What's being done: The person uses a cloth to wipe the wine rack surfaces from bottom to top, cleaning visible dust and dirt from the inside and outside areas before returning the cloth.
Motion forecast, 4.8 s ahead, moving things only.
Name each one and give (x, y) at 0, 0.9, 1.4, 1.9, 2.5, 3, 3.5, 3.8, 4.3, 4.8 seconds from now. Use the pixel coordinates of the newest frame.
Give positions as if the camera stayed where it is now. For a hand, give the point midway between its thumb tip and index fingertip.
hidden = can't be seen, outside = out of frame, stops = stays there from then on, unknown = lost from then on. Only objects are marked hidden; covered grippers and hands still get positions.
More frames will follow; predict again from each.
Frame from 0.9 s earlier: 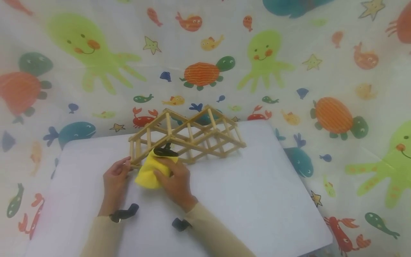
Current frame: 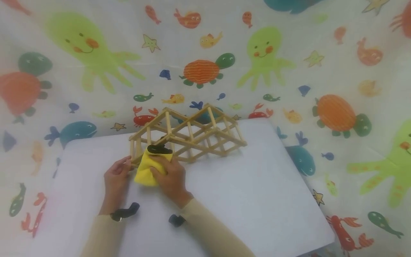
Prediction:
yellow cloth with black trim: (152, 166) (180, 173) (190, 173) (181, 167) (162, 157) (154, 166) (155, 162) (155, 166) (158, 169) (155, 179)
left hand: (125, 159) (125, 159) (125, 159) (124, 159) (124, 159) (125, 159) (124, 159) (124, 158) (124, 156) (156, 138)
right hand: (150, 163) (179, 168) (191, 167) (180, 162) (158, 153) (151, 159) (150, 158) (150, 160) (154, 164) (150, 172)

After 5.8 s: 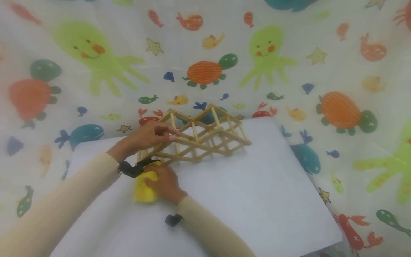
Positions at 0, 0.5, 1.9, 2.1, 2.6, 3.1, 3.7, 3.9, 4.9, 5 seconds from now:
yellow cloth with black trim: (146, 185) (143, 184) (149, 183) (148, 184) (146, 185) (164, 179) (170, 182) (182, 178) (238, 108) (236, 106)
right hand: (140, 174) (137, 173) (142, 177) (140, 177) (141, 176) (160, 173) (165, 175) (176, 172) (235, 104) (233, 101)

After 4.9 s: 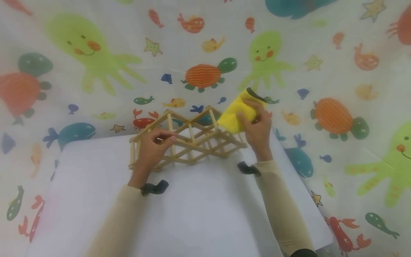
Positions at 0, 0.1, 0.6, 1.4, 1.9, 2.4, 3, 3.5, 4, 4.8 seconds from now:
yellow cloth with black trim: (240, 112) (238, 110) (223, 112) (228, 120) (236, 122) (240, 126) (232, 129) (234, 132) (240, 116) (191, 107)
right hand: (237, 107) (235, 105) (219, 109) (224, 116) (236, 116) (238, 123) (230, 125) (234, 127) (235, 112) (189, 106)

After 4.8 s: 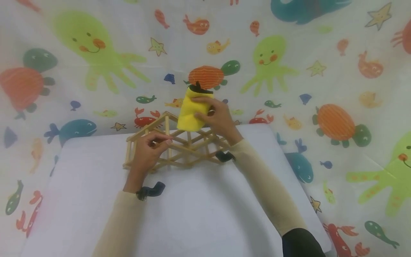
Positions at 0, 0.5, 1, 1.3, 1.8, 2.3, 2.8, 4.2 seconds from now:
yellow cloth with black trim: (193, 109) (198, 113) (198, 117) (191, 124) (178, 117) (180, 120) (187, 117) (215, 94)
right hand: (191, 107) (191, 113) (192, 117) (186, 120) (171, 115) (174, 116) (179, 116) (213, 92)

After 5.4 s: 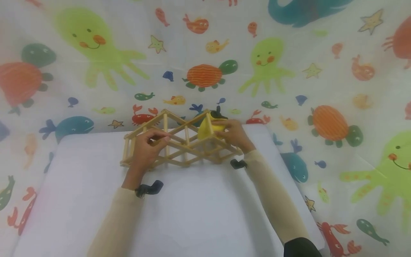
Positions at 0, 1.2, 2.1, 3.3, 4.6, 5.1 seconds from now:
yellow cloth with black trim: (210, 126) (209, 138) (243, 117) (209, 99) (147, 121) (152, 120)
left hand: (164, 136) (164, 140) (164, 138) (170, 140) stops
right hand: (209, 128) (214, 132) (243, 116) (208, 98) (143, 122) (147, 118)

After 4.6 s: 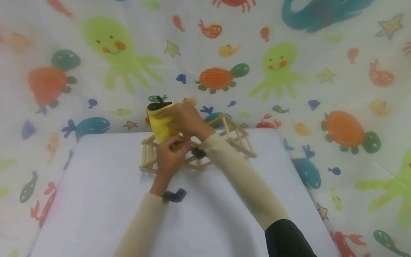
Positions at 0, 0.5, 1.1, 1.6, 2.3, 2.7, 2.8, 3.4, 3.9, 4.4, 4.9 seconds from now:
yellow cloth with black trim: (162, 121) (167, 120) (177, 106) (190, 106) (195, 115) (196, 114) (195, 122) (187, 101) (145, 117) (136, 135) (137, 131)
left hand: (185, 142) (184, 141) (183, 140) (183, 139) (183, 139) (183, 139) (184, 139) (151, 153) (139, 160) stops
right hand: (159, 122) (162, 119) (178, 101) (192, 102) (197, 114) (194, 115) (193, 119) (185, 101) (140, 114) (133, 130) (135, 127)

